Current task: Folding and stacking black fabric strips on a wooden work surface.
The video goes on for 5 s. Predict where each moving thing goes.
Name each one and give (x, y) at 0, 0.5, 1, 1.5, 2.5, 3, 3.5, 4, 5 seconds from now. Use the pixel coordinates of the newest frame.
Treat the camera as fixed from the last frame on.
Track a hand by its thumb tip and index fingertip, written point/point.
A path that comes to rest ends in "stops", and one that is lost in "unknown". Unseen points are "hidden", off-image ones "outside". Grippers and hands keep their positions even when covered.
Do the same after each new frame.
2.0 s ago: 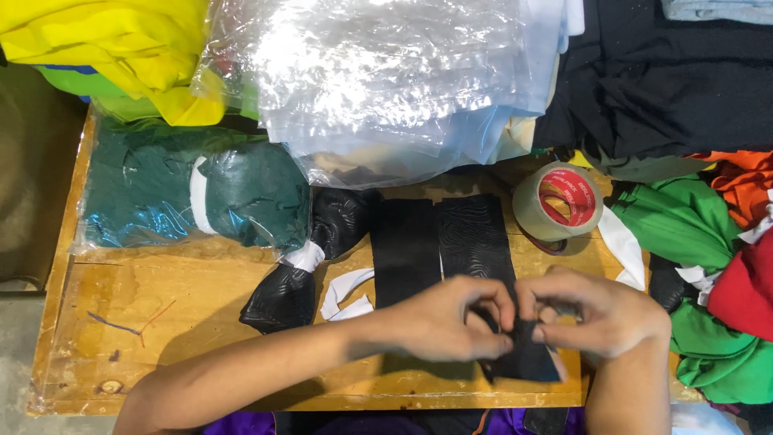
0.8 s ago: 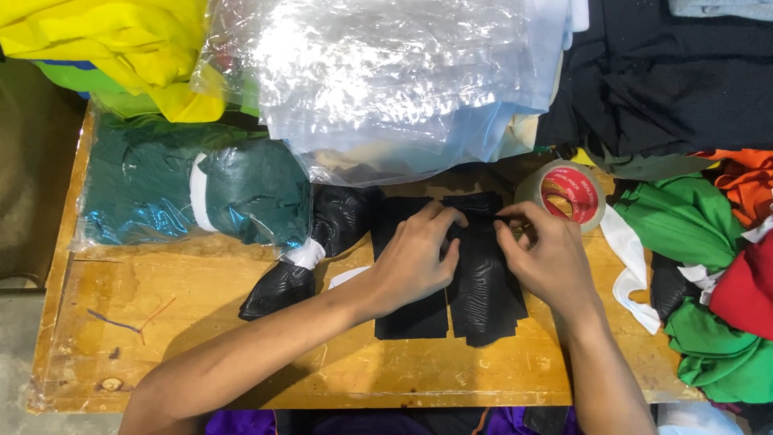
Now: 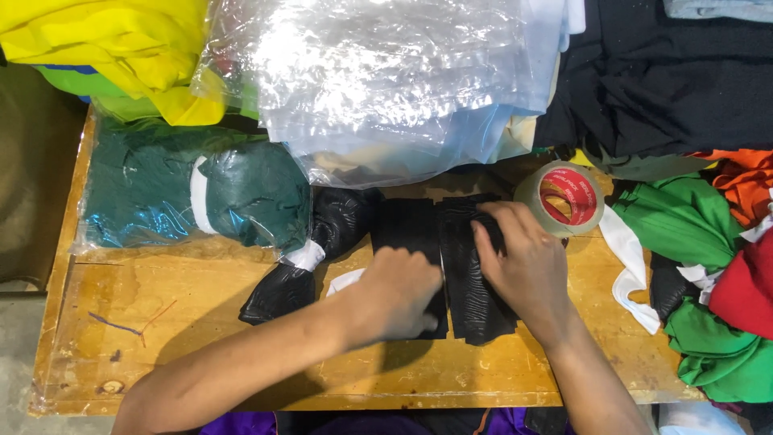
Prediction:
black fabric strip: (408, 242) (410, 248) (426, 269) (474, 266) (510, 386) (488, 316) (484, 283) (479, 273) (472, 278)
black fabric strip: hidden hidden hidden (410, 305) (410, 305) (410, 305) (410, 305) (410, 305) (410, 247)
left hand: (430, 316)/(422, 295) (413, 300)/(411, 294) (403, 286)/(404, 288) (476, 265)/(466, 253) (489, 380)/(451, 375) (472, 269)/(459, 285) (453, 236)/(442, 240) (446, 228)/(429, 227) (402, 301)/(401, 294)
right hand: (476, 225)/(479, 209) (452, 243)/(447, 233) (429, 287)/(416, 260) (490, 247)/(481, 241) (518, 366)/(528, 361) (507, 266)/(509, 274) (503, 230)/(504, 223) (491, 218)/(500, 205) (456, 246)/(449, 240)

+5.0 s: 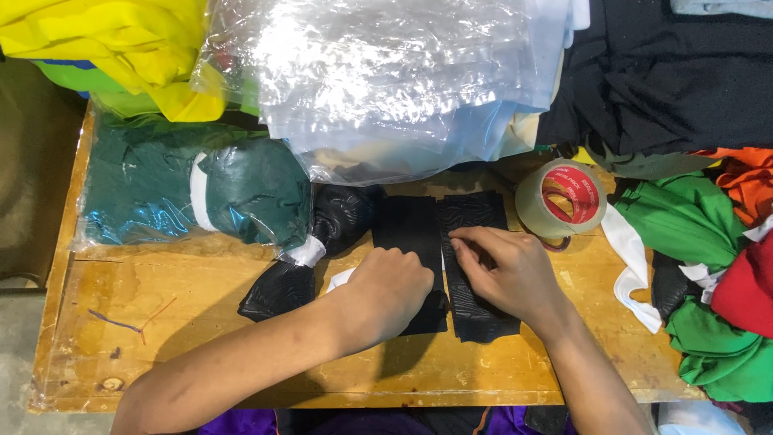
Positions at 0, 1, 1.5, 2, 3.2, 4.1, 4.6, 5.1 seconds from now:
black fabric strip: (411, 245) (478, 280) (488, 273) (487, 257) (488, 303) (480, 272) (474, 268) (474, 268)
black fabric strip: hidden (411, 320) (411, 320) (411, 320) (411, 320) (411, 320) (411, 245) (426, 261)
left hand: (403, 299)/(402, 292) (489, 251)/(496, 244) (487, 250)/(488, 237) (466, 242)/(475, 227) (467, 254)/(466, 248) (432, 251)/(432, 232) (408, 299)/(406, 289) (412, 261)/(403, 272)
right hand: (457, 244)/(450, 238) (490, 277)/(499, 243) (507, 240)/(510, 242) (511, 233)/(500, 234) (503, 253)/(505, 277) (500, 220)/(518, 207) (467, 232)/(469, 230) (437, 280)/(426, 246)

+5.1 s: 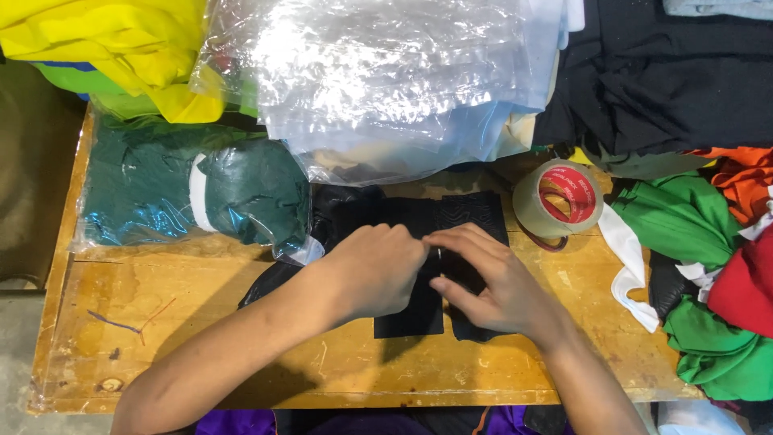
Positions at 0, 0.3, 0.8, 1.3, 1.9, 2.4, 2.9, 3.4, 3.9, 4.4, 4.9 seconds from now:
black fabric strip: (423, 260) (461, 259) (489, 289) (509, 379) (483, 320) (481, 288) (481, 272) (475, 270) stops
black fabric strip: hidden (399, 251) (399, 251) (399, 251) (399, 251) (399, 251) (399, 251) (399, 251) (405, 247) (416, 259) (469, 286)
left hand: (410, 260)/(401, 272) (447, 246)/(446, 249) (483, 281)/(502, 270) (514, 354)/(529, 372) (476, 279)/(463, 285) (455, 243)/(451, 251) (444, 228)/(437, 240) (435, 303)/(415, 282) (406, 309)/(405, 295) (414, 260)/(406, 272) (482, 257)/(480, 272)
right hand: (435, 279)/(424, 246) (467, 247)/(461, 237) (508, 260)/(508, 256) (517, 343)/(520, 342) (497, 272)/(502, 277) (497, 235)/(492, 228) (487, 219)/(492, 204) (480, 222)/(484, 209) (459, 235)/(457, 225) (430, 287)/(428, 245) (497, 271)/(494, 264)

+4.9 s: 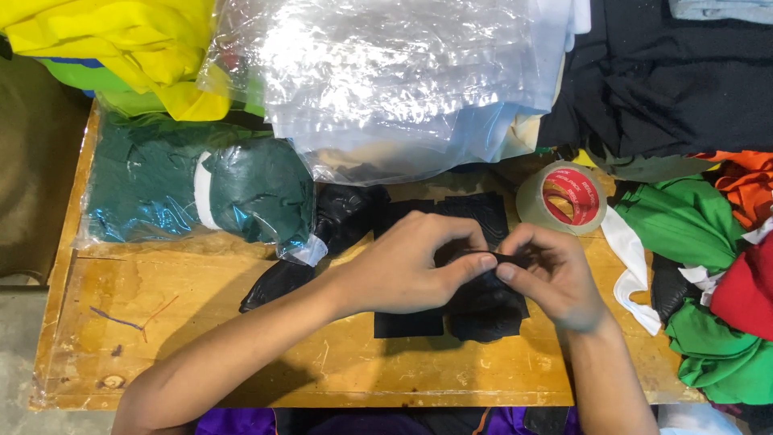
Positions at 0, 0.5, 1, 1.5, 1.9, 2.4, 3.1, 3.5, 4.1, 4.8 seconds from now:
black fabric strip: (478, 285) (513, 328) (507, 331) (496, 293) (496, 284) (492, 276) (484, 275) (474, 275) stops
black fabric strip: (408, 321) (408, 321) (408, 321) (408, 321) (408, 321) (408, 321) (408, 321) (413, 275) (419, 258) (446, 250)
left hand: (487, 257)/(485, 272) (502, 283)/(481, 305) (496, 286)/(484, 292) (461, 250)/(470, 232) (458, 246)/(463, 241) (454, 242)/(457, 225) (447, 239)/(453, 214) (411, 305)/(397, 276) (389, 265)/(389, 270) (418, 237)/(425, 237)
right hand: (500, 271)/(497, 264) (516, 292)/(515, 286) (503, 285)/(512, 287) (504, 241)/(502, 237) (500, 228)/(499, 218) (499, 221)/(505, 213) (501, 219)/(512, 204) (450, 240)/(453, 235) (426, 282)/(423, 255) (460, 252)/(453, 248)

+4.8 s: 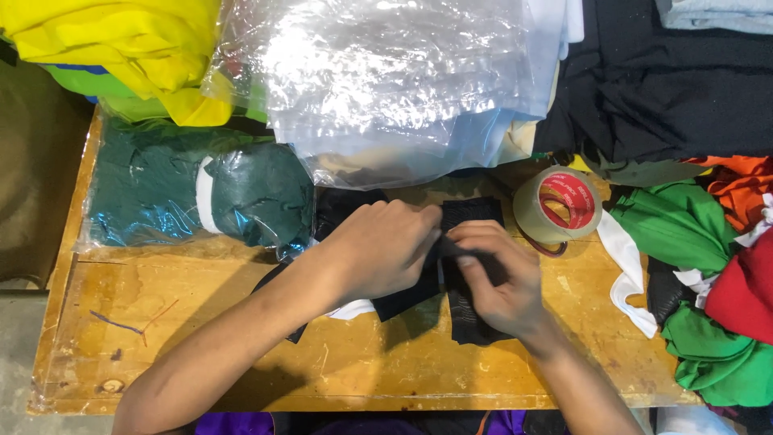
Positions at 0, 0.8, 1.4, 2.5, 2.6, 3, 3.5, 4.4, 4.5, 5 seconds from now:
black fabric strip: (444, 251) (500, 363) (500, 323) (484, 274) (484, 274) (480, 271) (479, 284) stops
black fabric strip: (406, 296) (406, 296) (406, 296) (406, 296) (406, 296) (406, 296) (408, 243) (470, 229) (476, 232) (510, 260)
left hand: (417, 239)/(424, 239) (507, 344)/(505, 354) (495, 330)/(493, 296) (450, 231)/(441, 246) (448, 229)/(436, 244) (451, 237)/(429, 242) (410, 279)/(405, 274) (434, 227)/(426, 224) (448, 240)/(440, 218) (480, 312)/(469, 310)
right hand: (458, 254)/(451, 250) (531, 337)/(528, 340) (518, 287)/(519, 297) (503, 222)/(505, 206) (501, 220)/(505, 206) (496, 214)/(496, 204) (453, 244)/(448, 233) (522, 219)/(512, 209) (533, 218)/(522, 206) (547, 207)/(559, 204)

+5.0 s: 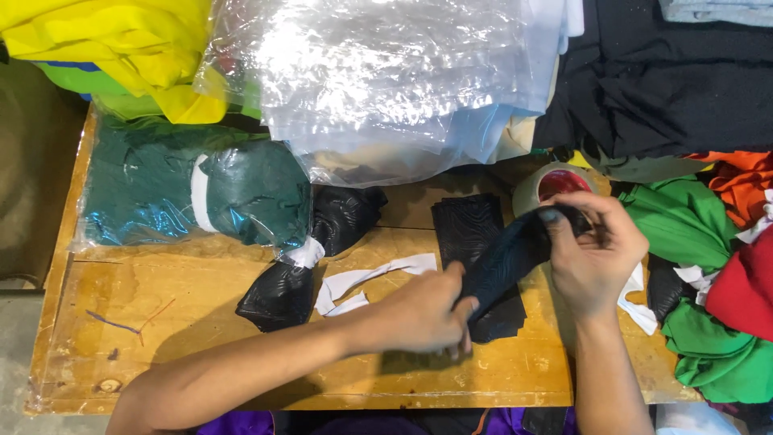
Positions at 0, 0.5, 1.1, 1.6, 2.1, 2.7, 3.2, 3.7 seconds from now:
black fabric strip: (510, 259) (503, 276) (499, 287) (495, 293) (495, 296) (484, 282) (480, 276) (478, 271)
left hand: (479, 310)/(468, 308) (485, 348)/(469, 347) (473, 358)/(470, 342) (481, 362)/(461, 364) (482, 354)/(466, 385) (489, 341)/(482, 375) (494, 338)/(492, 376) (492, 327)/(489, 366)
right hand: (546, 204)/(559, 201) (532, 234)/(525, 228) (514, 245)/(511, 242) (513, 247)/(512, 243) (509, 238)/(508, 229) (468, 237)/(475, 214) (467, 225)/(472, 208) (470, 214)/(475, 200)

